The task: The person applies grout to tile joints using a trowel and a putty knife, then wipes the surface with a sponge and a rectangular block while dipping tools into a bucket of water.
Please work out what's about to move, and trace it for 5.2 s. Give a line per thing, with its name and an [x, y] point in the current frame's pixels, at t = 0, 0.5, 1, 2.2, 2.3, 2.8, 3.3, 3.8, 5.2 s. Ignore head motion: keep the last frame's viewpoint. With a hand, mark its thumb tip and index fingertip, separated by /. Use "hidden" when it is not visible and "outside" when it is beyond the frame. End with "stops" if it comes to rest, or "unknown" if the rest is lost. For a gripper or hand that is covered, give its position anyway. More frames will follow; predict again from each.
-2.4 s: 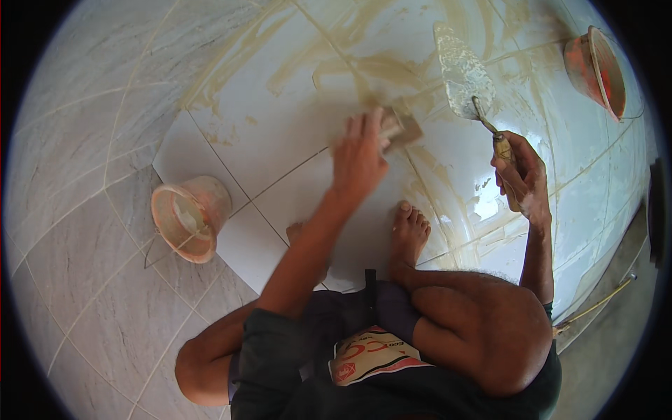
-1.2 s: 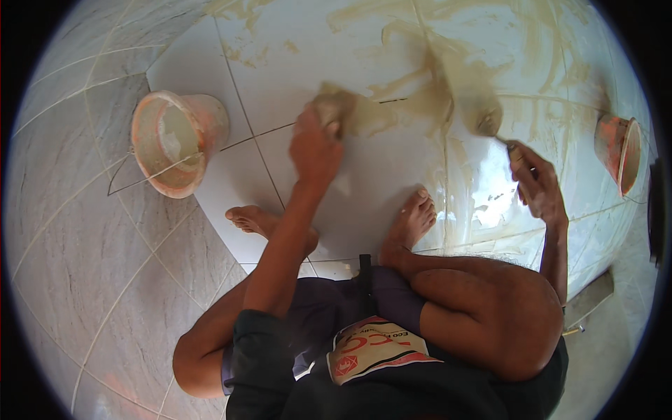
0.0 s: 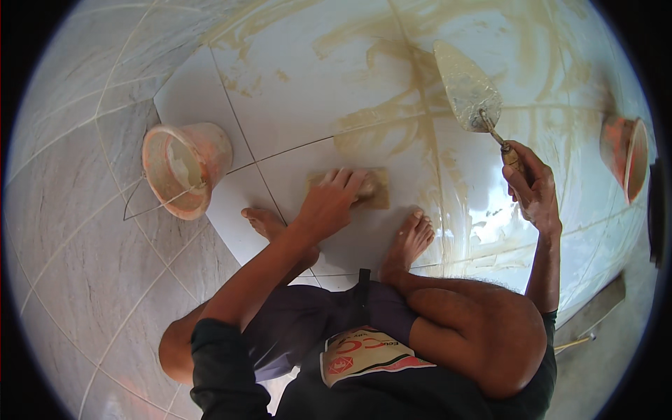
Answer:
pointed metal trowel with wooden handle: [478, 105] [417, 64] [374, 182] [345, 133] [346, 156] [287, 101] [271, 141] [288, 146] [534, 127]
rectangular grout float: [355, 188] [305, 124] [298, 180] [304, 232] [305, 231] [303, 227] [299, 228] [288, 220] [401, 71]
left hand: [351, 199]/[364, 170] [309, 145]/[304, 119] [289, 190]/[294, 175] [289, 236]/[299, 219] [290, 237]/[301, 220] [287, 232]/[299, 217] [285, 232]/[295, 215] [273, 225]/[282, 207] [415, 80]/[387, 62]
right hand: [504, 167]/[504, 146] [461, 120]/[459, 98] [409, 206]/[399, 188] [376, 118]/[386, 119] [378, 143]/[387, 142] [328, 95]/[324, 94] [294, 128]/[306, 123] [311, 131]/[322, 122] [549, 168]/[537, 168]

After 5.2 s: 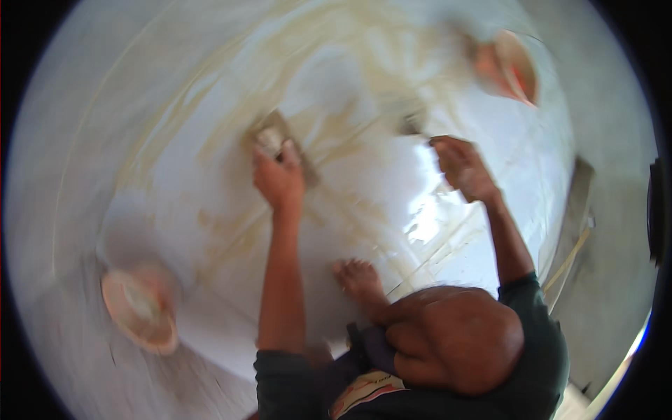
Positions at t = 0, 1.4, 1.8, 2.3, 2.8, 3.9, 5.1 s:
pointed metal trowel with wooden handle: [407, 122] [187, 204] [168, 214] [328, 139] [366, 63] [212, 163] [128, 211]
rectangular grout float: [279, 147] [240, 317] [149, 352] [93, 331] [86, 98] [156, 275] [205, 306]
orange bucket of cloudy water: [142, 307] [142, 307] [142, 307] [146, 282] [238, 94] [320, 44] [320, 44]
left hand: [293, 148]/[266, 145] [233, 334]/[219, 300] [155, 367]/[139, 348] [104, 362]/[85, 328] [73, 137]/[64, 87] [145, 292]/[138, 241] [203, 314]/[199, 294]
right hand: [438, 145]/[430, 152] [219, 213]/[218, 198] [176, 205]/[187, 207] [367, 151]/[367, 160] [394, 69]/[385, 75] [218, 172]/[235, 174] [129, 202]/[145, 197]

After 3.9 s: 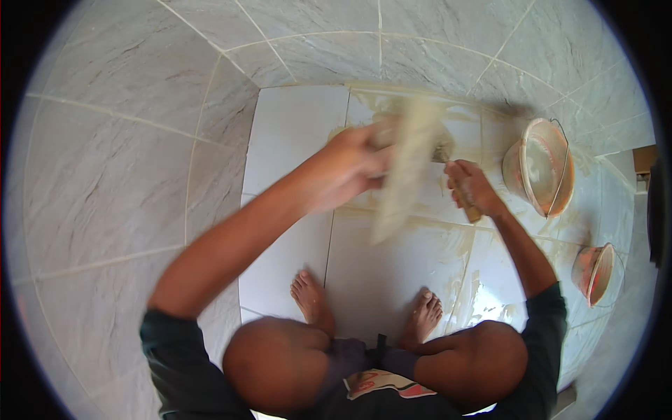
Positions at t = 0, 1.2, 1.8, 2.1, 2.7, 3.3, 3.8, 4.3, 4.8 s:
pointed metal trowel with wooden handle: [445, 155] [337, 101] [350, 197] [383, 200] [619, 280] [564, 285] [533, 251] [555, 203] [576, 174]
rectangular grout float: [404, 166] [300, 219] [278, 222] [282, 215] [248, 181] [274, 163] [323, 195] [310, 215] [267, 226]
left hand: [396, 162]/[407, 135] [291, 222]/[302, 207] [266, 223]/[278, 210] [272, 217]/[285, 204] [243, 175]/[256, 167] [260, 166]/[275, 146] [315, 184]/[327, 176] [296, 205]/[309, 199] [250, 228]/[261, 223]
right hand: [448, 165]/[446, 176] [357, 100]/[367, 112] [375, 204]/[382, 219] [411, 222]/[420, 236] [610, 299]/[605, 309] [558, 296]/[554, 302] [533, 278]/[530, 282] [558, 215]/[554, 218] [582, 192]/[579, 198]

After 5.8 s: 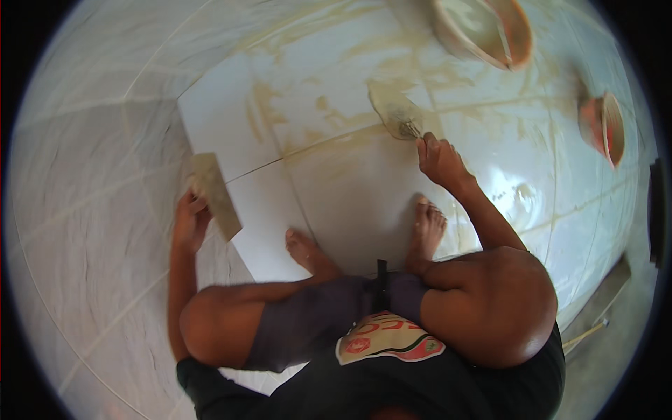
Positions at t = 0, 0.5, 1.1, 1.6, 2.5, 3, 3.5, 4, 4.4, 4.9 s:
pointed metal trowel with wooden handle: [401, 118] [286, 143] [306, 123] [304, 113] [304, 127] [304, 179] [323, 94] [327, 113] [291, 121] [271, 100]
rectangular grout float: [213, 195] [252, 203] [264, 138] [268, 144] [252, 192] [242, 190] [264, 121] [295, 170] [260, 156] [260, 177]
left hand: [204, 195]/[209, 183] [246, 200]/[246, 193] [262, 133]/[259, 128] [258, 146]/[266, 133] [244, 194]/[251, 181] [233, 188]/[237, 178] [266, 117]/[256, 111] [290, 169]/[294, 158] [245, 157]/[255, 143] [250, 179]/[257, 165]
right hand: [421, 142]/[430, 146] [310, 150]/[326, 148] [315, 149]/[331, 156] [318, 159]/[328, 151] [321, 145]/[330, 152] [324, 179]/[338, 191] [339, 110]/[353, 126] [345, 149]/[353, 152] [306, 139]/[309, 128] [293, 111]/[304, 118]

